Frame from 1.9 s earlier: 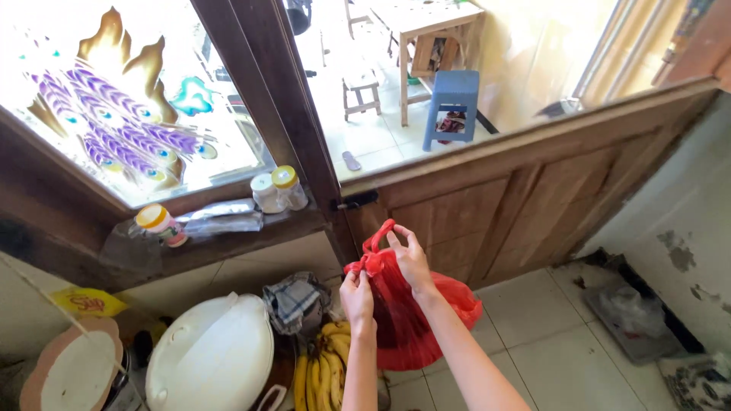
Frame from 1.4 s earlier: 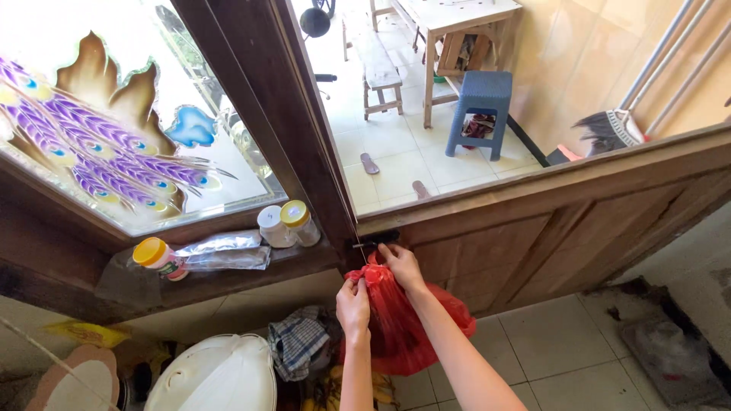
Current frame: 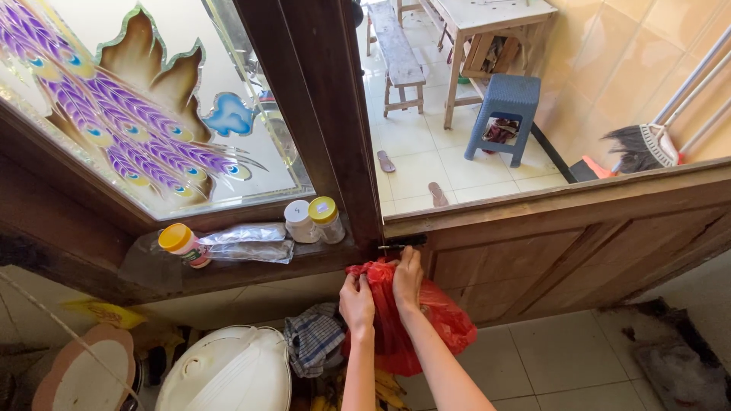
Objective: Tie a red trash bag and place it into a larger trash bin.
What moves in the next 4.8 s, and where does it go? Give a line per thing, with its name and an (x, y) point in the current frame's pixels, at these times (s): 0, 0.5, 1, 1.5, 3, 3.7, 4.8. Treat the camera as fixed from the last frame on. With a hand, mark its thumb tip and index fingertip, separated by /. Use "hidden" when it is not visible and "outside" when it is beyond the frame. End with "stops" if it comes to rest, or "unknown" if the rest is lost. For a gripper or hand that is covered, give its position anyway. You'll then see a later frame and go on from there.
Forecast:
red plastic trash bag: (409, 320) (406, 322) (408, 334) (399, 354) outside outside (547, 271)
wooden lower half-door: (548, 256) (548, 256) (548, 256) (568, 257) (722, 366) stops
left hand: (362, 273)/(361, 275) (366, 272)/(366, 271) (372, 278)/(374, 277) (368, 293)/(371, 294) (392, 349)/(405, 345) (460, 370)/(462, 345) (532, 226)/(529, 223)
right hand: (409, 246)/(400, 253) (415, 243)/(416, 242) (422, 238)/(427, 247) (392, 232)/(400, 216) (403, 392)/(409, 371) (492, 373)/(481, 358) (568, 223)/(551, 222)

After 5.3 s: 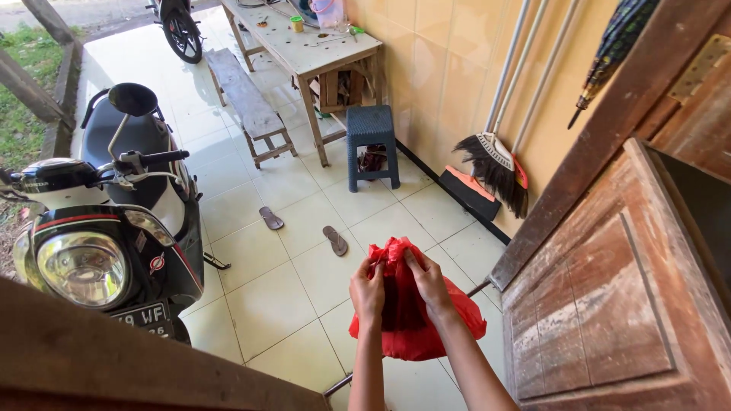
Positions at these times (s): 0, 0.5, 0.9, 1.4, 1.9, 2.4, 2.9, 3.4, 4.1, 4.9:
red plastic trash bag: (409, 306) (363, 215) (345, 180) (329, 130) (328, 105) (325, 98) (301, 92) (263, 82) (228, 70) (193, 50)
left hand: (381, 260)/(380, 256) (343, 182)/(345, 183) (326, 155)/(328, 159) (313, 111)/(314, 116) (312, 88)/(313, 92) (308, 80)/(310, 85) (284, 78)/(286, 83) (247, 68)/(251, 69) (212, 59)/(212, 60) (178, 39)/(182, 41)
right hand: (408, 250)/(395, 253) (366, 172)/(358, 177) (344, 139)/(339, 143) (329, 96)/(324, 99) (327, 77)/(322, 85) (323, 70)/(318, 77) (297, 66)/(293, 73) (260, 59)/(257, 65) (222, 48)/(220, 55) (188, 30)/(187, 37)

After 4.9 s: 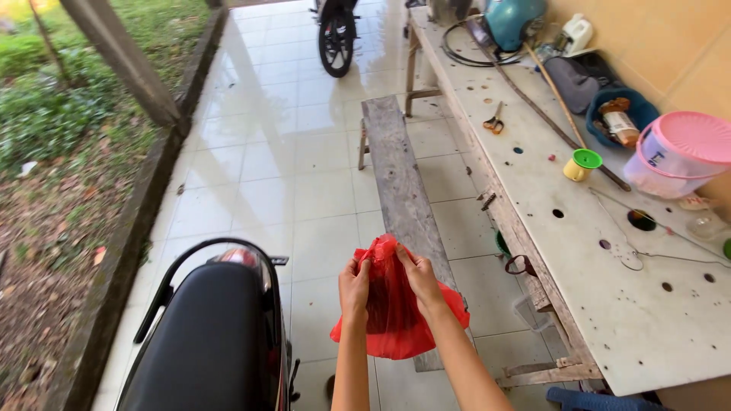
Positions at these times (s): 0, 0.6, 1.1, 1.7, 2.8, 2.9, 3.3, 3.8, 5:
red plastic trash bag: (394, 304) (365, 213) (368, 192) (350, 175) (328, 55) (327, 51) (323, 27) (324, 3) outside
left hand: (367, 258)/(373, 257) (362, 174)/(366, 176) (361, 153)/(366, 151) (340, 142)/(329, 139) (314, 48)/(311, 45) (314, 42)/(311, 37) (313, 12)/(316, 18) outside outside
right hand: (399, 248)/(387, 253) (388, 176)/(385, 178) (375, 159)/(379, 157) (355, 140)/(357, 141) (334, 31)/(333, 33) (334, 26)/(333, 28) (335, 5)/(335, 7) outside outside

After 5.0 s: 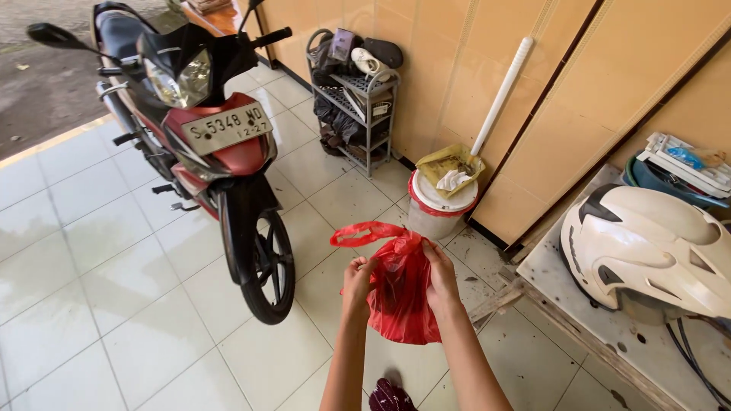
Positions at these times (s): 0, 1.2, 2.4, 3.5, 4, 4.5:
red plastic trash bag: (402, 288) (397, 130) (474, 90) (479, 92) (474, 96) (471, 137)
yellow dustpan with long white handle: (452, 169) (452, 169) (452, 169) (497, 122) (496, 121) (455, 196)
left hand: (374, 260)/(368, 263) (388, 104)/(394, 105) (473, 79)/(469, 76) (482, 77)/(478, 76) (478, 77)/(476, 79) (477, 119)/(478, 115)
right hand: (426, 242)/(418, 236) (423, 101)/(418, 101) (498, 70)/(493, 69) (507, 57)/(518, 60) (505, 53)/(518, 54) (507, 90)/(524, 91)

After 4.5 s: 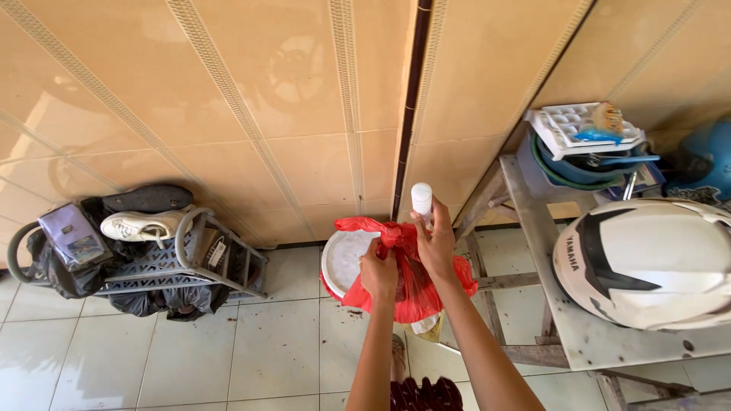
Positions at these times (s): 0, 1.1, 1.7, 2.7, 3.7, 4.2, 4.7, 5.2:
red plastic trash bag: (408, 276) (433, 291) (421, 271) (421, 265) (364, 309) (327, 335) (320, 341) (321, 336)
yellow dustpan with long white handle: (427, 320) (460, 328) (439, 287) (444, 285) stops
left hand: (392, 248)/(383, 238) (420, 270)/(409, 256) (409, 248)/(401, 239) (411, 243)/(403, 233) (335, 292)/(329, 286) (294, 322)/(286, 320) (293, 333)/(292, 329) (302, 332)/(298, 328)
right hand: (413, 212)/(428, 195) (450, 251)/(456, 240) (435, 239)/(440, 230) (432, 242)/(427, 231) (357, 284)/(354, 278) (314, 313)/(313, 308) (312, 325)/(310, 321) (313, 327)/(309, 322)

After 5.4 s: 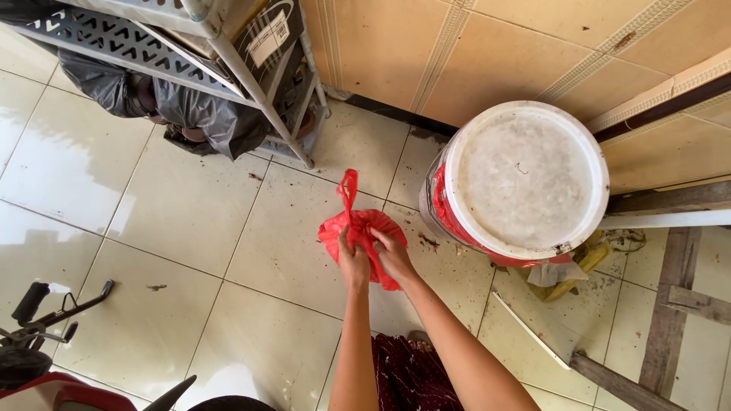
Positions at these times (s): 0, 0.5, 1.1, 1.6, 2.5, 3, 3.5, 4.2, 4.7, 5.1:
red plastic trash bag: (365, 243) (351, 239) stops
round white bin lid: (527, 179) (527, 179) (523, 182) (514, 182) (529, 183) (610, 234) (705, 326) (704, 323) (674, 310) (686, 311)
left hand: (356, 245)/(346, 225) (439, 222)/(431, 204) (474, 228)/(437, 217) (455, 222)/(422, 210) (469, 225)/(443, 213) (529, 270)/(500, 247) (620, 329)/(598, 298) (634, 312)/(623, 284) (610, 302)/(600, 277) (618, 315)/(610, 279)
right hand: (375, 241)/(372, 227) (464, 210)/(461, 201) (563, 246)/(583, 238) (557, 238)/(581, 236) (566, 253)/(601, 246) (642, 322)/(686, 319) outside (682, 387)/(713, 406) (668, 368)/(695, 383) (667, 364)/(697, 378)

